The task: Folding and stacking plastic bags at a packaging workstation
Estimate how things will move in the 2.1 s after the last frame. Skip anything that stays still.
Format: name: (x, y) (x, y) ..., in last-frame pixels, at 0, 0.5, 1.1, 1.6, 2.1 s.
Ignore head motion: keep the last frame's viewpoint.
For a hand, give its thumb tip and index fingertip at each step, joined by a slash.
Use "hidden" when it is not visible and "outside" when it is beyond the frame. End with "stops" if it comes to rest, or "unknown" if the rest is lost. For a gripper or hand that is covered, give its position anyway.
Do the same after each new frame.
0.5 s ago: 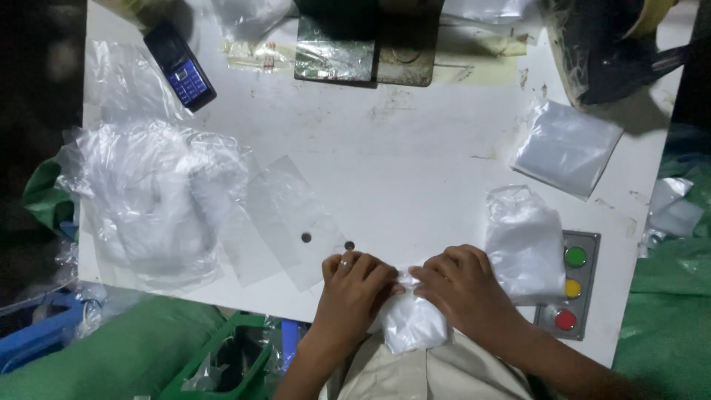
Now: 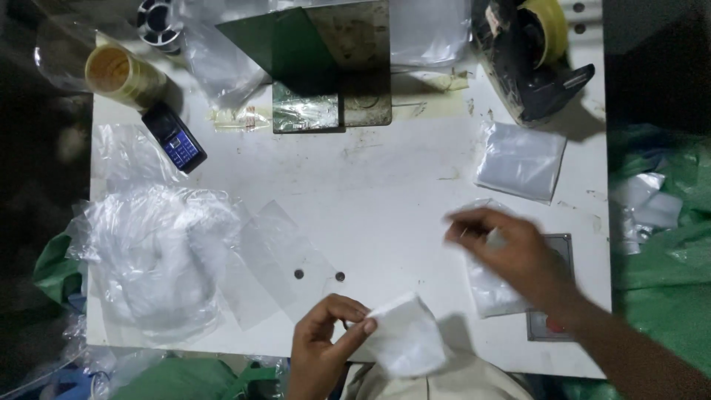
folded clear plastic bag bundle: (403, 336) (393, 271) (411, 276) (530, 148) (529, 156)
long whitish plastic bag bundle: (495, 270) (495, 270) (495, 270) (505, 258) (437, 267)
left hand: (373, 321)/(364, 324) (401, 308)/(394, 312) (418, 299)/(414, 300) (494, 253)/(483, 232) (430, 272)/(426, 262)
right hand: (457, 242)/(452, 221) (584, 83)/(594, 105) (428, 289)/(436, 289) (517, 207)/(529, 172) (441, 325)/(441, 289)

